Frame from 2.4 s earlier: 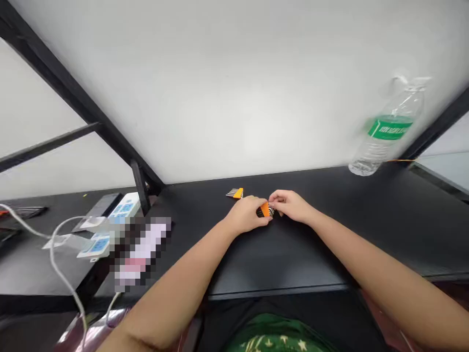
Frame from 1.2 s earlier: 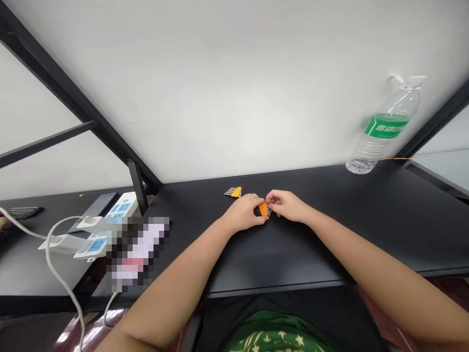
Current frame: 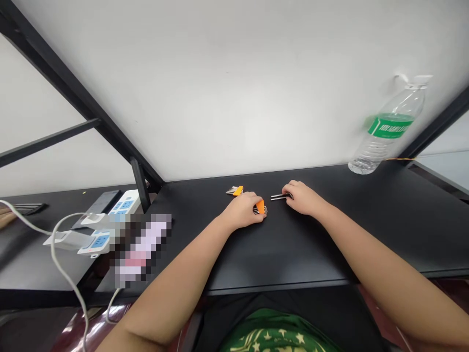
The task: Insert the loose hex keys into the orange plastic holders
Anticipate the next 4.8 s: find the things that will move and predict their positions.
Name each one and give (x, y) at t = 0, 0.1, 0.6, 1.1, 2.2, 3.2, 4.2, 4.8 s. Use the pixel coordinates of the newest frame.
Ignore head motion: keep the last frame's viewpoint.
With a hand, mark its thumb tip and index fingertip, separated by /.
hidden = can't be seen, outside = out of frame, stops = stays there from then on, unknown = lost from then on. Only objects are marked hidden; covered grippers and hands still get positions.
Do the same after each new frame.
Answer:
silver hex key: hidden hidden (268, 206) (280, 200) hidden hidden hidden hidden
right hand: (290, 198)/(283, 197) (291, 196)/(284, 197) (272, 208)/(269, 208) (289, 200)/(284, 195) (289, 203)/(285, 203) (283, 204)/(284, 208) (281, 200)/(273, 199) (277, 208)/(272, 207)

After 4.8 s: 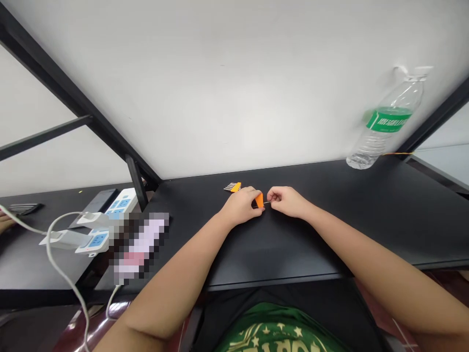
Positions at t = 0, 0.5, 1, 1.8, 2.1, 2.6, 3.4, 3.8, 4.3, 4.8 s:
right hand: (275, 204)/(271, 203) (282, 198)/(279, 198) (287, 195)/(282, 192) (270, 206)/(268, 205) (282, 203)/(278, 202) (282, 203)/(280, 206) (284, 193)/(280, 190) (269, 206)/(267, 204) (284, 199)/(282, 201) (285, 196)/(278, 191)

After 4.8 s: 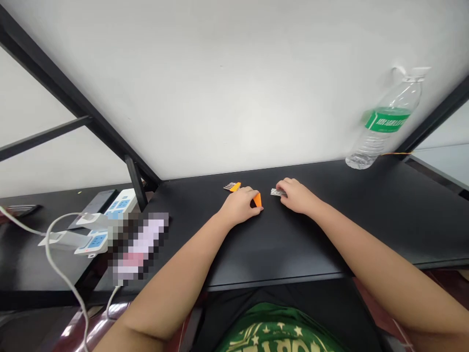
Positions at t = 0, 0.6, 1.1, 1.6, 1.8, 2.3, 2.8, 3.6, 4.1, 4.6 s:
silver hex key: (278, 190) (291, 189) (269, 189) (266, 194) (266, 196) (263, 188) (260, 183) (266, 192) stops
silver hex key: hidden hidden hidden hidden hidden (287, 191) (278, 183) (269, 194) stops
left hand: (261, 208)/(261, 199) (262, 208)/(261, 201) (264, 205)/(263, 196) (265, 210)/(266, 199) (269, 213)/(270, 204) (265, 205)/(264, 191) (262, 201)/(261, 188) (267, 209)/(266, 201) (266, 207)/(266, 194) (267, 207)/(267, 195)
right hand: (284, 196)/(277, 191) (303, 195)/(300, 192) (282, 190)/(275, 191) (282, 192)/(273, 194) (277, 199)/(265, 199) (290, 191)/(290, 192) (290, 186)/(284, 187) (278, 196)/(267, 197) (280, 196)/(278, 194) (282, 188)/(285, 189)

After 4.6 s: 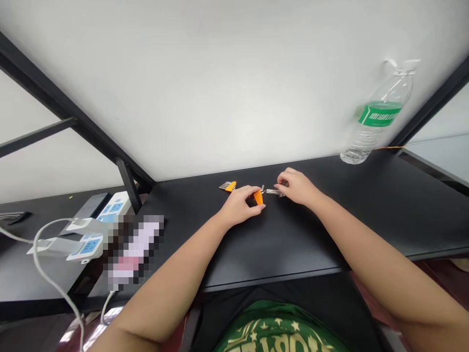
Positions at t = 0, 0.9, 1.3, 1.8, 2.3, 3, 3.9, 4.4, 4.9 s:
silver hex key: (276, 190) (282, 189) (265, 192) (260, 192) hidden hidden hidden hidden hidden
silver hex key: hidden hidden hidden hidden (276, 193) (273, 187) (263, 196) (260, 193) hidden
right hand: (278, 186)/(281, 187) (291, 191)/(288, 190) (274, 190)/(268, 194) (277, 192)/(271, 191) (284, 191)/(284, 193) (284, 193)/(281, 194) (269, 197)/(264, 201) (280, 192)/(280, 194) (289, 199)/(287, 198)

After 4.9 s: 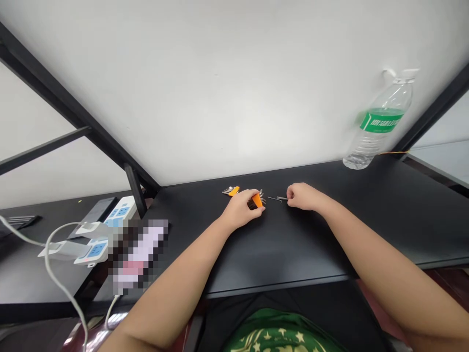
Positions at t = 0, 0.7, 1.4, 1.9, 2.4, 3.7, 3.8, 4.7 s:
thin silver hex key: (282, 198) (267, 201) (265, 204) (263, 201) hidden hidden hidden hidden
thin silver hex key: hidden hidden hidden (281, 199) (286, 212) hidden hidden (270, 212)
right hand: (292, 204)/(291, 203) (275, 200)/(276, 203) (270, 203)/(266, 209) (286, 196)/(287, 198) (290, 201)/(287, 199) (274, 204)/(275, 210) (275, 204)/(275, 210) (267, 205)/(266, 208)

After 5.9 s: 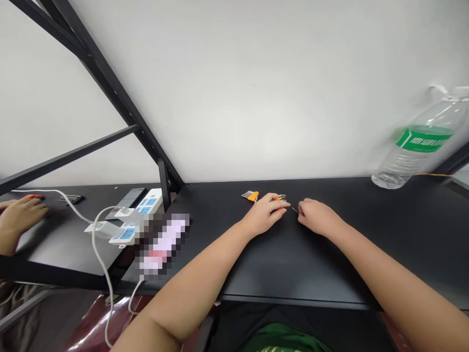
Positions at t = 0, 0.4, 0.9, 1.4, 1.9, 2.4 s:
orange plastic hex key holder: (278, 200) (278, 205) (276, 202) (278, 206) (278, 206) (282, 211)
thin silver hex key: (295, 209) (288, 209) (286, 209) (286, 211) (286, 210) (287, 216)
left hand: (284, 210)/(291, 206) (283, 211)/(288, 204) (282, 210)/(283, 192) (283, 213)/(286, 194) (282, 214)/(285, 194) (285, 220)/(291, 197)
right hand: (303, 213)/(304, 217) (298, 215)/(297, 215) (297, 214)/(286, 214) stops

